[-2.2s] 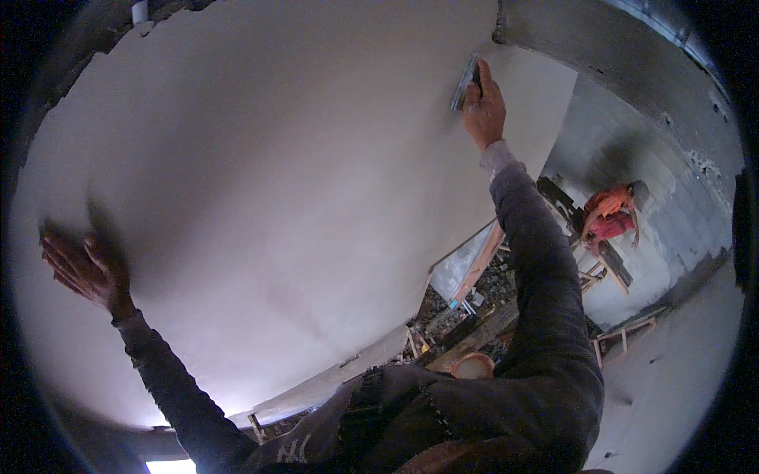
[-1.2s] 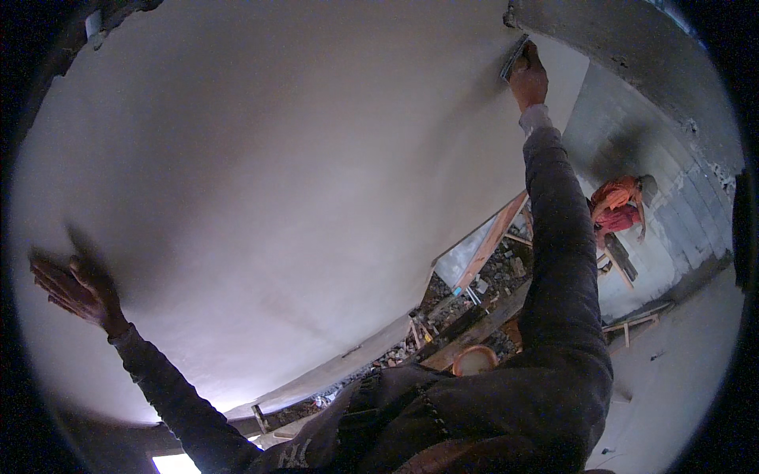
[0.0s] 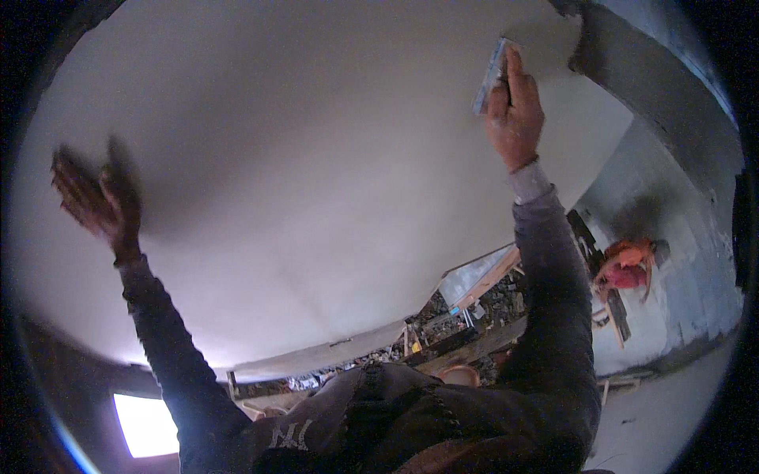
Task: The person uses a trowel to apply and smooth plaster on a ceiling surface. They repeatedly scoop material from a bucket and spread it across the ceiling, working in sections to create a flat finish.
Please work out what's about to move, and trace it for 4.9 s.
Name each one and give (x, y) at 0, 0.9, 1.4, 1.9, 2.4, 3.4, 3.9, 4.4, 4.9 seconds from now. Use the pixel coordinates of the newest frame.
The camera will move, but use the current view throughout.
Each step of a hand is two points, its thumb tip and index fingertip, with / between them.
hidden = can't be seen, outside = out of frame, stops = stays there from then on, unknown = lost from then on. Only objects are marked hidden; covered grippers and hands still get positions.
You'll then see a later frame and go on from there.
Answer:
small metal plastering trowel: (493, 77) (266, 117) (284, 209) (338, 237) (311, 254) (305, 277) (344, 243) (326, 241) (333, 259)
right hand: (513, 82)/(521, 53) (288, 116)/(259, 82) (296, 217)/(285, 189) (326, 246)/(348, 222) (310, 266)/(333, 243) (306, 280)/(320, 259) (337, 248)/(365, 229) (327, 248)/(356, 232) (323, 262)/(352, 246)

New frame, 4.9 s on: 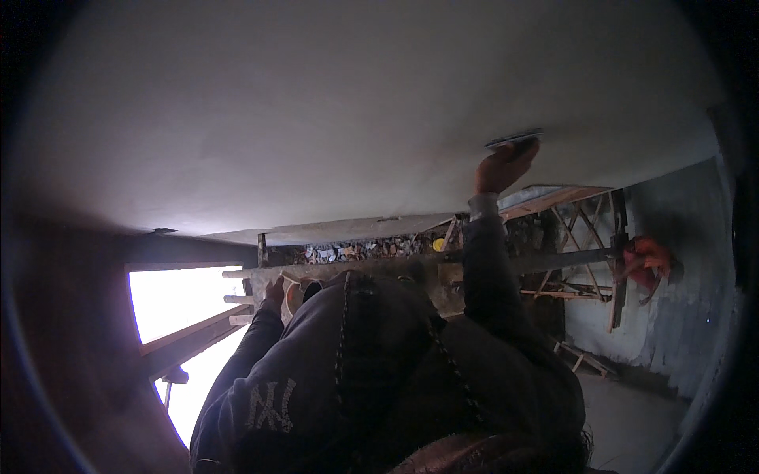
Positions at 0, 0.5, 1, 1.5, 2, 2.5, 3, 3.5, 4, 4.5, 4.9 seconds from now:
small metal plastering trowel: (514, 140) (482, 106) (410, 167) (391, 149) (406, 142) (414, 134) (410, 149) (422, 127) (447, 160) (475, 147) (509, 95)
left hand: (283, 275)/(269, 281) (292, 286)/(287, 279) (284, 286)/(273, 288) (195, 157)/(149, 145) (189, 74)/(122, 75) (189, 75)/(121, 76) (190, 75)/(122, 77) (198, 74)/(123, 77) (196, 74)/(121, 74) (197, 78)/(138, 74) (199, 82)/(170, 69)
right hand: (507, 139)/(534, 135) (467, 119)/(492, 100) (395, 172)/(420, 157) (387, 161)/(416, 152) (395, 149)/(428, 139) (398, 148)/(428, 134) (402, 157)/(425, 141) (411, 141)/(434, 121) (449, 162)/(471, 158) (477, 147)/(492, 145) (500, 102)/(544, 93)

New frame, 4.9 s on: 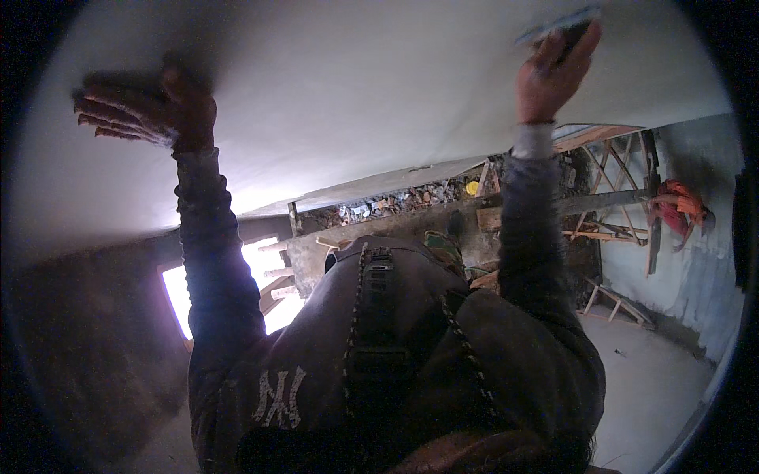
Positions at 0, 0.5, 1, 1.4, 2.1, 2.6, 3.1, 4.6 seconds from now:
small metal plastering trowel: (560, 27) (403, 142) (431, 137) (417, 141) (423, 127) (443, 138) (448, 140) (459, 108)
left hand: (190, 61)/(155, 59) (145, 98)/(163, 65) (144, 105)/(154, 77) (143, 108)/(150, 86) (169, 81)/(159, 77) (166, 58)/(133, 70) (162, 93)/(169, 74) unknown
right hand: (552, 34)/(597, 26) (410, 141)/(413, 136) (425, 138)/(446, 134) (414, 143)/(435, 138) (421, 132)/(448, 127) (439, 137)/(457, 138) (450, 137)/(458, 134) (449, 113)/(482, 109)

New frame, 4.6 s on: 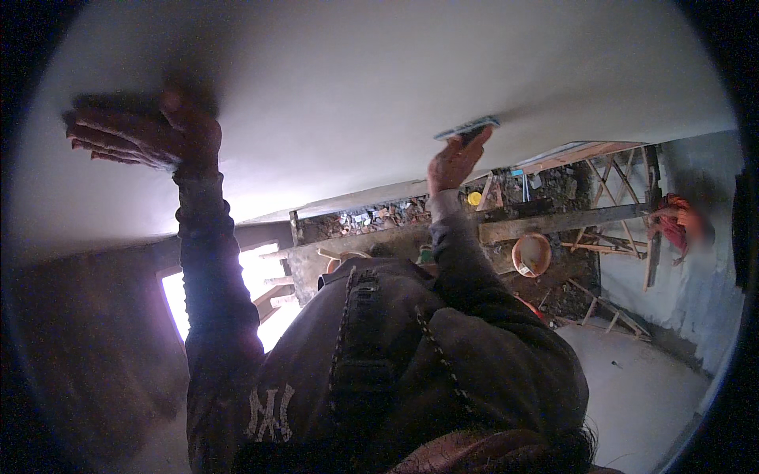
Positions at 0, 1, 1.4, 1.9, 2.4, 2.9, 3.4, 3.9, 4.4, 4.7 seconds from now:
small metal plastering trowel: (467, 129) (486, 132) (462, 137) (476, 127) (484, 128) (481, 127) (496, 127) (526, 131) (537, 113) (525, 103)
right hand: (457, 134)/(490, 130) (482, 137)/(504, 134) (456, 141)/(487, 137) (461, 136)/(498, 133) (470, 132)/(504, 128) (474, 134)/(508, 130) (481, 134)/(512, 132) (523, 135)/(539, 127) (528, 117)/(554, 110) (519, 110)/(545, 98)

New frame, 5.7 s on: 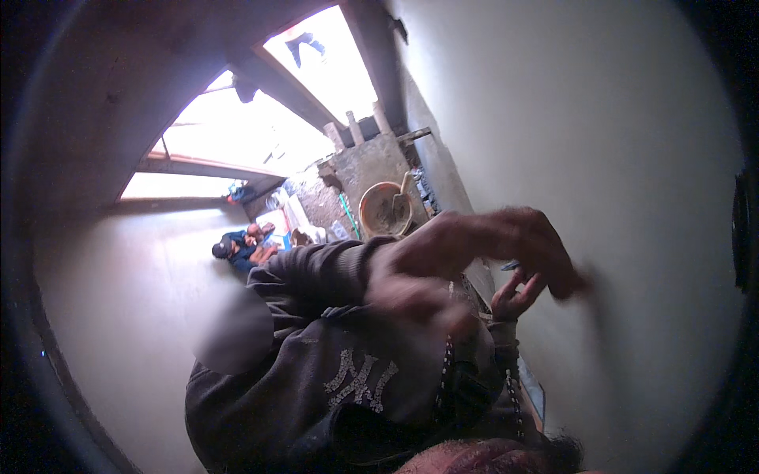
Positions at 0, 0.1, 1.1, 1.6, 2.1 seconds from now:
small metal plastering trowel: (511, 265) (510, 263) (494, 231) (483, 225) (482, 229)
left hand: (445, 336)/(567, 283) (354, 400)/(547, 356) (289, 449)/outside (301, 435)/(463, 441) (360, 456)/(474, 442)
right hand: (520, 266)/(548, 255) (518, 261)/(541, 249) (493, 234)/(501, 224) (491, 236)/(493, 227) (488, 237)/(488, 229)

